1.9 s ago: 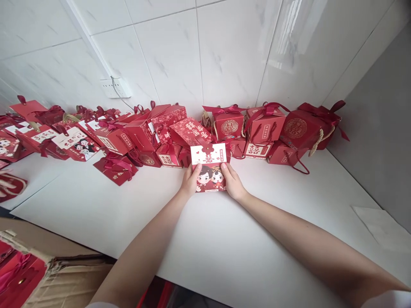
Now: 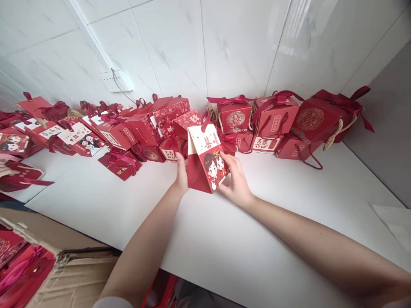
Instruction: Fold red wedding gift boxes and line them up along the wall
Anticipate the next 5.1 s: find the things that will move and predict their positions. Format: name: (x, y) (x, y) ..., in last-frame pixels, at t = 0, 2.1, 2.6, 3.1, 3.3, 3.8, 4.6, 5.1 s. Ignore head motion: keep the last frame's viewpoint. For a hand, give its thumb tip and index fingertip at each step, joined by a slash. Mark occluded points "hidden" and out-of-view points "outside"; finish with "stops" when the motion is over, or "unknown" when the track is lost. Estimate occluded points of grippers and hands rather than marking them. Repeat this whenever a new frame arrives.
red and white gift box with cartoon couple: (206, 159) (204, 166) (199, 167) (212, 178) (212, 179) (215, 181) (218, 180) (220, 180)
right hand: (214, 180)/(221, 153) (210, 187)/(217, 160) (228, 167)/(220, 170) (223, 167)/(221, 157) (223, 166)/(226, 158) (223, 179)/(239, 167) (233, 163)/(228, 159) (237, 162)/(232, 161)

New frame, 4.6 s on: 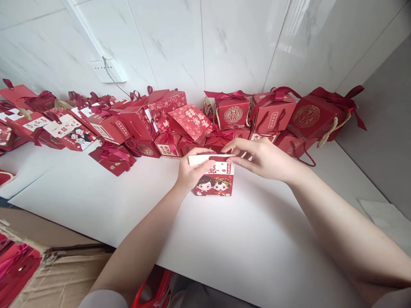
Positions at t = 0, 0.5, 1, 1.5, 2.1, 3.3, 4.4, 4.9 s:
red and white gift box with cartoon couple: (214, 176) (216, 176) (216, 177) (216, 177) (218, 180) (217, 181) (210, 162) (191, 165)
left hand: (215, 162)/(210, 154) (219, 164)/(211, 163) (219, 164)/(213, 163) stops
right hand: (229, 159)/(225, 154) (234, 157)/(229, 157) (228, 161)/(214, 159) (229, 161)/(221, 163) (223, 168)/(226, 166) (224, 166)/(223, 165) (218, 177)/(215, 164) (217, 180)/(208, 170)

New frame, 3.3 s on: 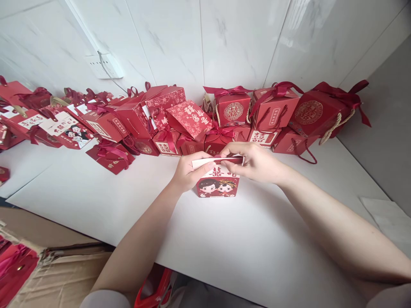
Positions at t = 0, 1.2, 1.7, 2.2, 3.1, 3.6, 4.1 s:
red and white gift box with cartoon couple: (217, 179) (210, 160) (190, 163) (192, 153) (195, 162) (195, 156) (190, 162)
right hand: (224, 164)/(223, 163) (217, 175)/(214, 162) (217, 178)/(207, 168) (218, 173)/(214, 165) (209, 184)/(206, 188) (212, 174)/(219, 147) (214, 180)/(210, 157)

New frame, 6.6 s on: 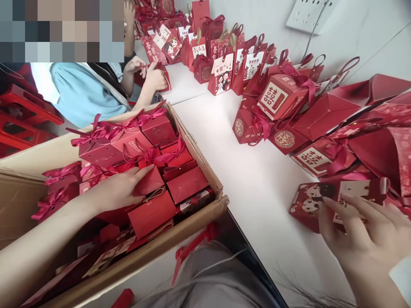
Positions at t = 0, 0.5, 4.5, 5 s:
red and white gift box with cartoon couple: (334, 204) hidden hidden (180, 151)

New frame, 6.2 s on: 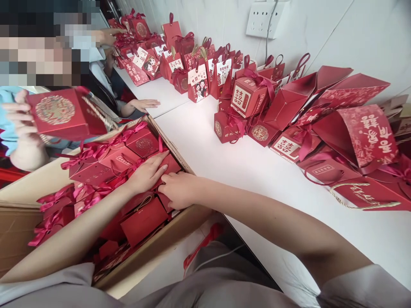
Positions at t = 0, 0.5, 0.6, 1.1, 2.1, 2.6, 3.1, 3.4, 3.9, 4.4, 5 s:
red floral gift box with ribbon loop: hidden hidden hidden hidden hidden hidden hidden (408, 221) (402, 219) (331, 175) (330, 176)
left hand: (166, 166)/(168, 153) (179, 175)/(173, 155) (177, 171)/(171, 153) (178, 173)/(163, 155) (343, 192)/(341, 192) (336, 170)/(356, 151) (333, 164)/(341, 150) (342, 163)/(343, 157) (372, 214)/(376, 176) (323, 152)/(321, 158) (317, 151)/(320, 161)
right hand: (168, 203)/(162, 192) (244, 198)/(231, 189) (274, 200)/(258, 188) (394, 238)/(367, 214) unknown

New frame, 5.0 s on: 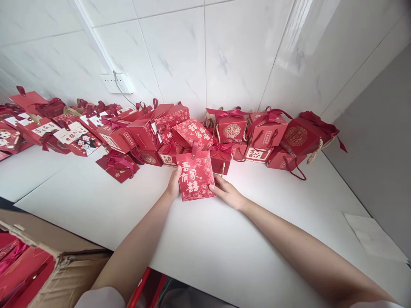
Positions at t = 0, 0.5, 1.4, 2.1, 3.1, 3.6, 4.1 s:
left hand: (179, 165)/(193, 167) (190, 173)/(194, 168) (191, 184)/(196, 177) (184, 190)/(194, 180) (181, 178)/(185, 165) unknown
right hand: (209, 185)/(205, 175) (210, 185)/(208, 176) (212, 182)/(207, 169) (213, 182)/(208, 168) (210, 196)/(208, 169) stops

